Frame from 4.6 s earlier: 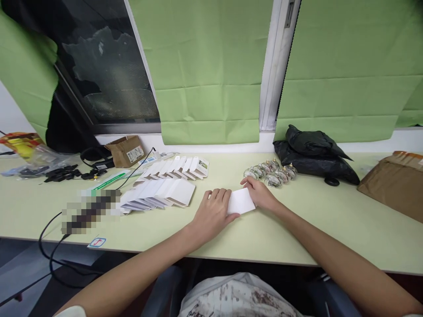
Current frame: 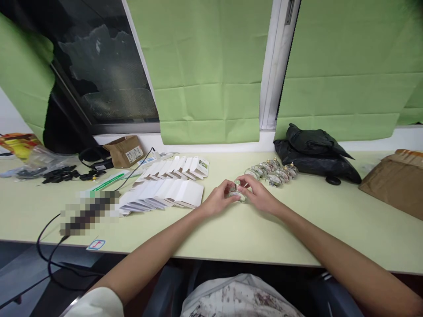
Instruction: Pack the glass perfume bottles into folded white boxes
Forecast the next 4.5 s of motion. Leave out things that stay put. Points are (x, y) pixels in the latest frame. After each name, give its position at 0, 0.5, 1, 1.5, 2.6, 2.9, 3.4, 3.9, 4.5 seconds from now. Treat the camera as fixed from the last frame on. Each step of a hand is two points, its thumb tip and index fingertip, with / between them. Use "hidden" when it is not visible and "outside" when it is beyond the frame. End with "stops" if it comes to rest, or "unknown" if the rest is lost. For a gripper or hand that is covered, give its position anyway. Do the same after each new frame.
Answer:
round glass perfume bottle: (238, 195) (238, 194) (233, 190) (232, 186) (228, 184) (228, 185) (228, 185) (230, 185) (241, 188)
left hand: (241, 196)/(237, 189) (241, 198)/(235, 194) (237, 191)/(235, 186) (234, 190)/(235, 182) (231, 187)/(230, 180) (230, 185)/(228, 179) (232, 186)/(231, 180) (233, 187)/(223, 180) (237, 192)/(239, 178)
right hand: (239, 188)/(236, 185) (249, 170)/(247, 164) (244, 196)/(239, 189) (243, 185)/(244, 187) (252, 175)/(252, 180) (250, 186)/(247, 186) (252, 196)/(245, 194) (249, 184)/(240, 181) (246, 180)/(241, 175)

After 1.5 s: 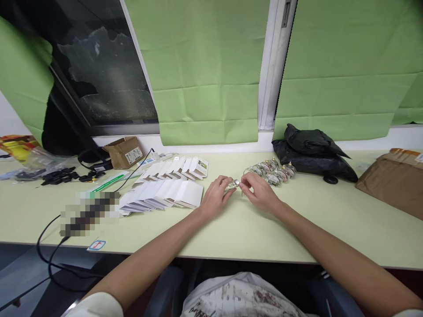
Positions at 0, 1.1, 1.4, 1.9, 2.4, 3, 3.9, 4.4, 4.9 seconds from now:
round glass perfume bottle: (231, 186) (227, 184) (227, 184) (228, 185) (229, 184) (241, 187) (259, 187) (263, 182) (263, 182)
left hand: (234, 190)/(235, 182) (230, 187)/(229, 180) (230, 185)/(227, 179) (231, 186)/(230, 180) (232, 187)/(223, 180) (236, 191)/(238, 178) (235, 191)/(237, 185) (231, 190)/(231, 191) (227, 187)/(226, 188)
right hand: (242, 185)/(243, 186) (251, 174)/(251, 180) (249, 185)/(246, 186) (251, 195)/(244, 194) (248, 183)/(239, 180) (245, 180)/(240, 175) (262, 175)/(265, 177) (267, 172)/(269, 173) (249, 179)/(251, 179)

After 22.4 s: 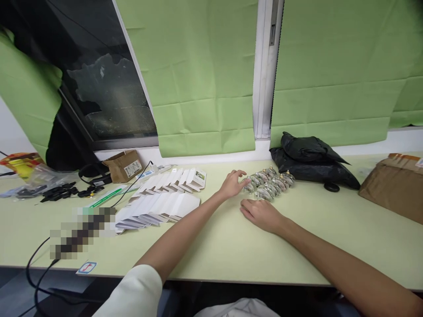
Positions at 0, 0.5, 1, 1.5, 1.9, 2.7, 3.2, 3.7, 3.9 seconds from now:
round glass perfume bottle: (249, 186) (246, 185) (228, 186) (227, 197) (231, 203) (231, 204) (232, 204) stops
left hand: (250, 180)/(247, 176) (250, 182)/(245, 177) (229, 183)/(224, 182) (229, 199)/(227, 192) (235, 205)/(233, 199) (237, 208)/(235, 201) (237, 207)/(235, 201) (240, 210)/(238, 202) (240, 210)/(239, 202)
right hand: (243, 208)/(246, 210) (243, 208)/(246, 210) (242, 209)/(246, 210) (243, 208)/(246, 209) (248, 196)/(246, 195) (251, 198)/(249, 199) (251, 200)/(244, 200) (243, 198)/(237, 197) (242, 200)/(236, 196)

